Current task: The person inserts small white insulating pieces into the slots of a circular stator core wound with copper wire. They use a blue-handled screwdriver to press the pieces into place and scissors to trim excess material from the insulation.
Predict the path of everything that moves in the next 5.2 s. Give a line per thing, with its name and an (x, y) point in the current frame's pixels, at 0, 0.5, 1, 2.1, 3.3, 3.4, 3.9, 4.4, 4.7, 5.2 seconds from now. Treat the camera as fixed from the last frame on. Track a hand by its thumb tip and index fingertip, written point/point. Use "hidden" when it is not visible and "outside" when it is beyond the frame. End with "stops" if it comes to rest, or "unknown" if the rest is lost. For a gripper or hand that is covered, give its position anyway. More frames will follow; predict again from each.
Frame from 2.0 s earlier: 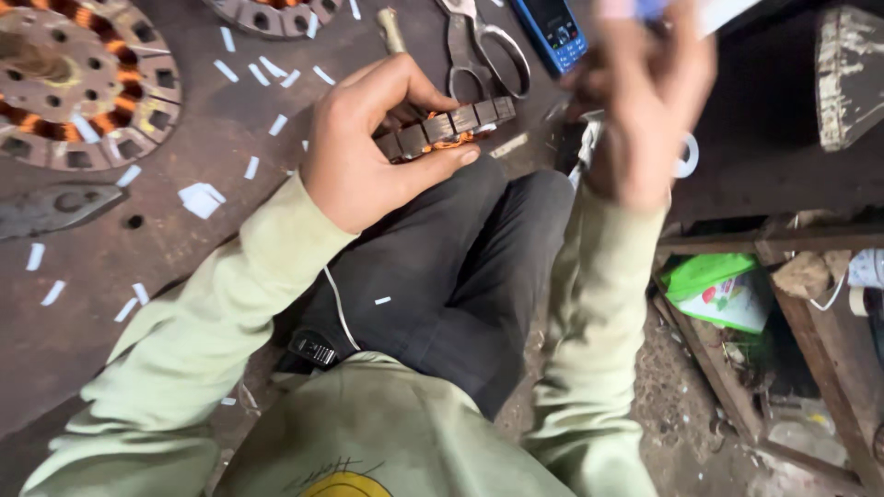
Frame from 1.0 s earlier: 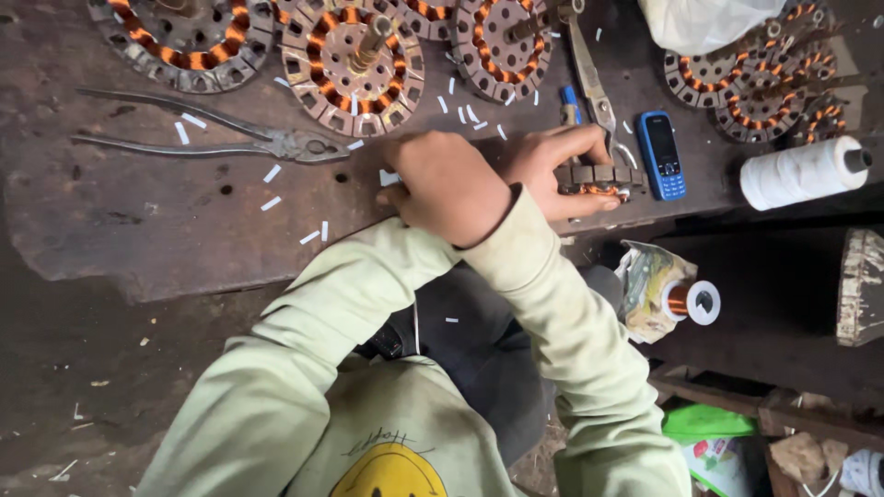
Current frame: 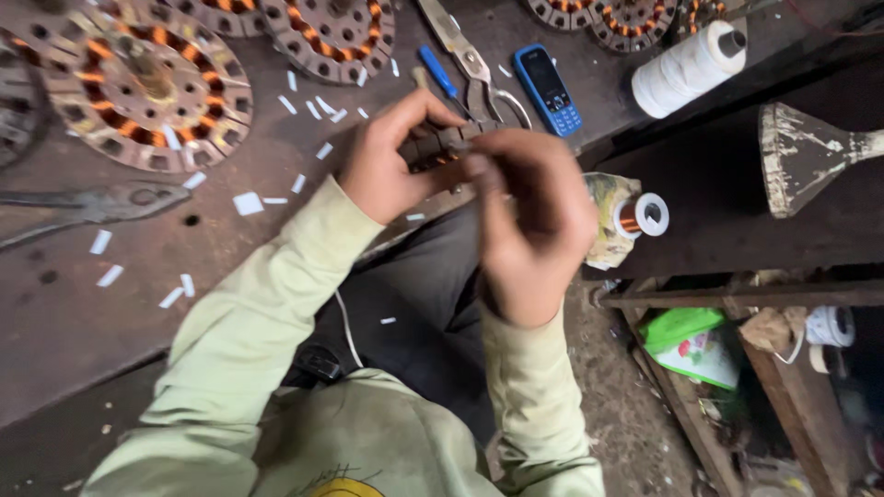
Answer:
copper-wound stator with shaft: (445, 144) (454, 142) (453, 146) (451, 156) (453, 154) (455, 153) (450, 153) (451, 152) (450, 152) (457, 217)
small white insulating piece: hidden (489, 152) (481, 155) (482, 169) (475, 157) (476, 158) (474, 156) (469, 177) (466, 189) (461, 209)
left hand: (473, 168)/(456, 126) (463, 168)/(457, 130) (462, 170)/(450, 137) (460, 178)/(449, 141) (459, 172)/(445, 142) (455, 174)/(448, 142) (448, 176)/(449, 138) (448, 181)/(449, 144) (464, 188)/(448, 140) (459, 231)/(455, 189)
right hand: (467, 164)/(475, 150) (505, 161)/(512, 155) (493, 166)/(503, 165) (494, 174)/(504, 178) (484, 174)/(478, 156) (480, 172)/(476, 155) (507, 180)/(492, 160) (502, 186)/(483, 161) (493, 182)/(484, 156) (453, 238)/(483, 187)

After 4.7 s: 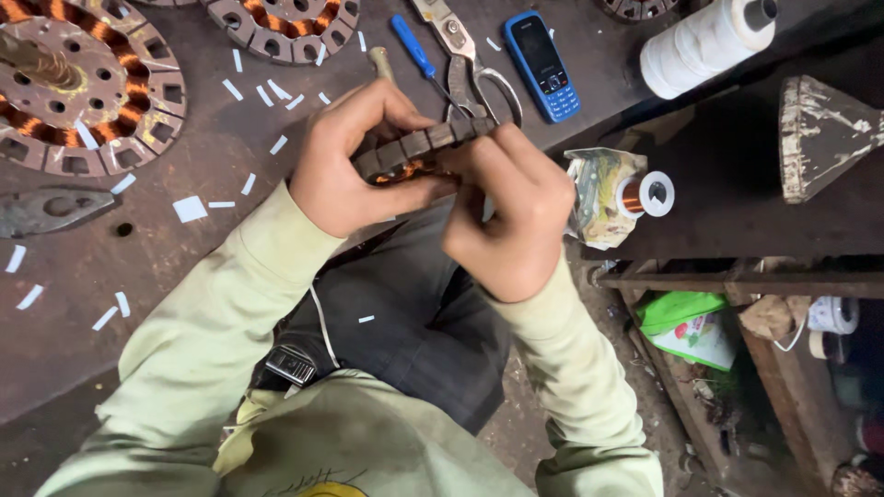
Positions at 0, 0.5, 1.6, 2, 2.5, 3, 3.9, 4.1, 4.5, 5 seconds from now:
copper-wound stator with shaft: (423, 146) (431, 225) (450, 173) (421, 165) (425, 167) (422, 170) (427, 181) (424, 185) (423, 188) (425, 194)
blue-handled screwdriver: (428, 72) (428, 72) (435, 68) (665, 93) (591, 148) (556, 192) (326, 263) (313, 274) (301, 279) (284, 285)
small white insulating piece: (441, 192) (436, 214) hidden hidden hidden hidden hidden hidden hidden hidden
left hand: (441, 188)/(420, 132) (435, 240)/(426, 195) (466, 208)/(431, 158) (446, 195)/(412, 144) (450, 196)/(418, 147) (438, 192)/(414, 147) (426, 197)/(410, 158) (442, 212)/(408, 168) stops
right hand: (472, 184)/(458, 157) (427, 248)/(463, 186) (426, 87)/(453, 66) (630, 103)/(659, 85) (574, 130)/(604, 130) (532, 159)/(576, 166) (344, 197)/(364, 184) (335, 212)/(361, 194) (333, 218)/(358, 205) (351, 218)/(350, 210)

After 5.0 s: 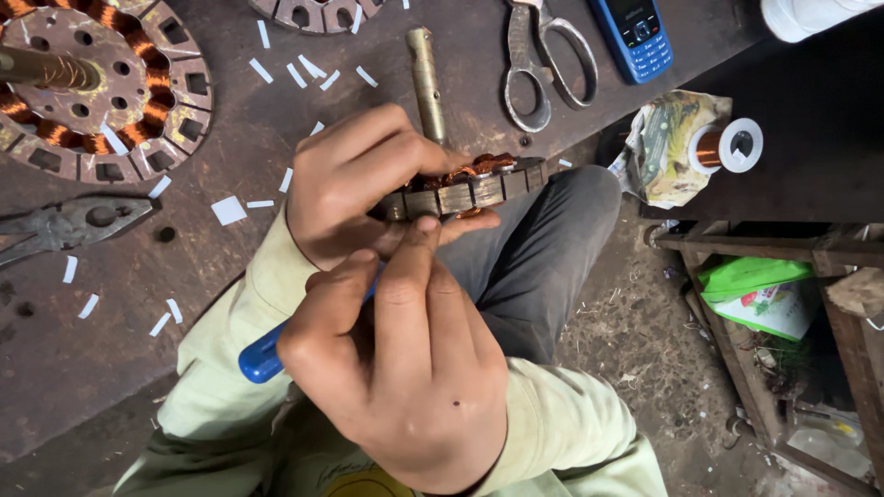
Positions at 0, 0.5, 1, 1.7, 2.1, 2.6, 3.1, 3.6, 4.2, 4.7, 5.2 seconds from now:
copper-wound stator with shaft: (463, 192) (461, 183) (461, 175) (461, 176) (456, 160) (458, 159) (456, 163) (467, 163) (481, 175) (495, 174) (474, 174)
blue-handled screwdriver: (276, 348) (338, 337) (669, 195) (650, 211) (659, 190) (655, 176) (643, 246) (647, 191) (652, 228) (308, 262) (671, 167)
left hand: (479, 217)/(447, 167) (478, 208)/(444, 160) (491, 200)/(444, 152) (482, 197)/(438, 157) (490, 184)/(444, 138) (487, 182)/(439, 137) (483, 189)/(437, 140) (495, 186)/(451, 148) (496, 197)/(475, 155) (494, 200)/(452, 165) (510, 198)/(458, 153)
right hand: (365, 248)/(360, 253) (355, 277)/(396, 250) (716, 226)/(686, 197) (697, 223)/(672, 201) (703, 194)/(671, 161) (699, 182)/(663, 154) (641, 267)/(673, 214) (617, 208)/(688, 182) (583, 227)/(665, 221) (378, 273)/(361, 234) (651, 260)/(713, 211)

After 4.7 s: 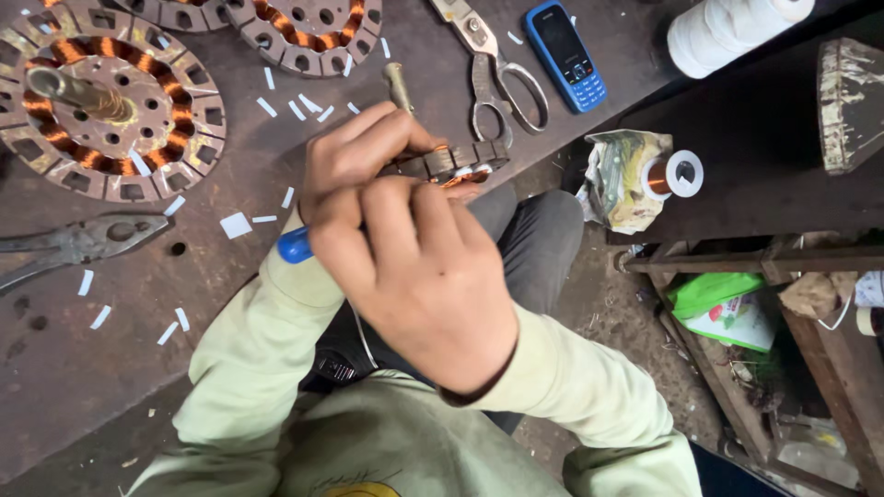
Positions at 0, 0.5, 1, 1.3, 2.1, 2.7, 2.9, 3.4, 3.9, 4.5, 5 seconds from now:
copper-wound stator with shaft: (449, 163) (433, 164) (403, 176) (428, 172) (438, 169) (442, 149) (442, 157) (437, 162) (430, 165) stops
blue-handled screwdriver: (301, 243) (570, 131) (474, 154) (545, 173) (449, 75) stops
small white insulating piece: (235, 225) (235, 225) (235, 225) (235, 225) (235, 225) (335, 208) (374, 202) (484, 183) (462, 182) (462, 173) (460, 171)
left hand: (451, 184)/(415, 158) (463, 183)/(418, 148) (456, 197)/(418, 150) (455, 198)/(414, 158) (455, 201)/(415, 158) (458, 176)/(427, 140) (469, 183)/(434, 140) (449, 188)/(432, 141) (445, 191)/(435, 145) (448, 189)/(440, 147) (445, 202)/(441, 149)
right hand: (361, 223)/(347, 180) (542, 157)/(577, 125) (446, 175)/(477, 150) (518, 165)/(546, 152) (457, 51)/(464, 32) (245, 243)/(199, 221) (218, 250)/(197, 232) (498, 191)/(508, 183) (486, 193)/(482, 192) (481, 205)/(465, 178) (476, 219)/(454, 177)

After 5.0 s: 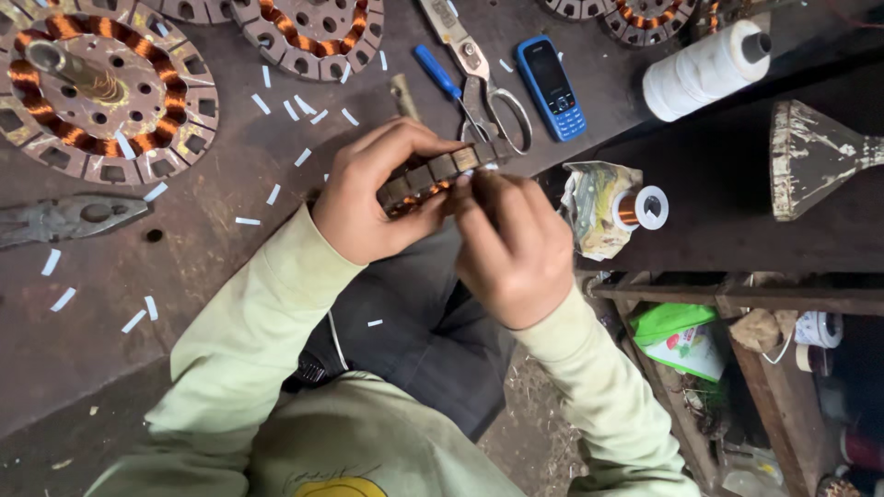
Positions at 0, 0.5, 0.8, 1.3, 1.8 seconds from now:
copper-wound stator with shaft: (439, 171) (443, 210) (443, 228) (443, 227) (444, 213)
small white insulating piece: (466, 174) (459, 227) (456, 221) (451, 213) (455, 200)
left hand: (448, 205)/(449, 152) (456, 237)/(440, 187) (447, 249)/(441, 199) (446, 246)/(438, 195) (453, 233)/(441, 184)
right hand: (478, 222)/(461, 179) (445, 254)/(470, 179) (447, 269)/(468, 192) (454, 252)/(469, 195) (449, 243)/(474, 183)

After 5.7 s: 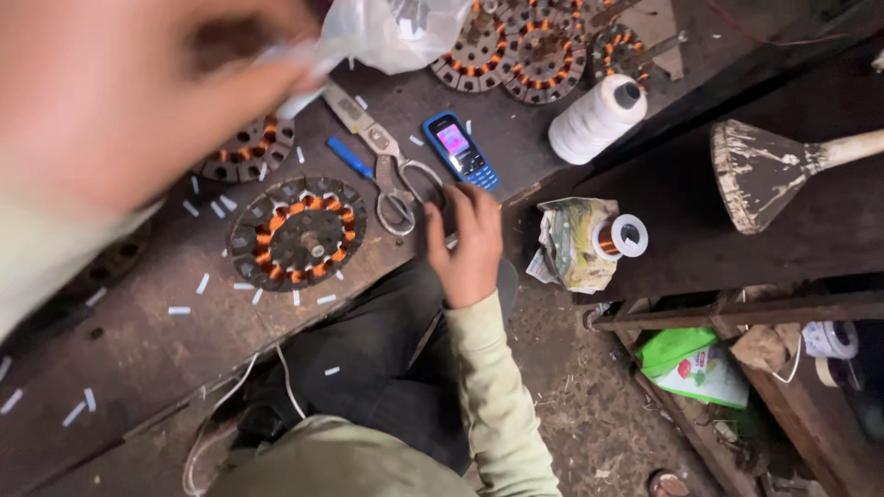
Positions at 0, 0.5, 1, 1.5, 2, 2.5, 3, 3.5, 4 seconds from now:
large metal scissors: (383, 142) (374, 136) (387, 156) (418, 200) (351, 268) (258, 341) (262, 349) (261, 342) (273, 339)
bunch of white insulating pieces: (307, 69) (122, 306) outside outside outside stops
small white insulating piece: hidden hidden hidden hidden hidden (91, 354) (128, 340) (99, 344) (79, 361)
left hand: (323, 73)/(338, 42) (122, 316)/(110, 307) outside outside outside (81, 366)/(69, 352) (115, 355)/(107, 342) (86, 352)/(73, 334) outside
right hand: (432, 207)/(449, 186) (387, 206)/(401, 178) (384, 238)/(393, 210) (403, 267)/(414, 272) (293, 388)/(299, 362) (244, 429)/(266, 396) (244, 417)/(276, 398) (257, 415)/(263, 403) (256, 420)/(263, 404)

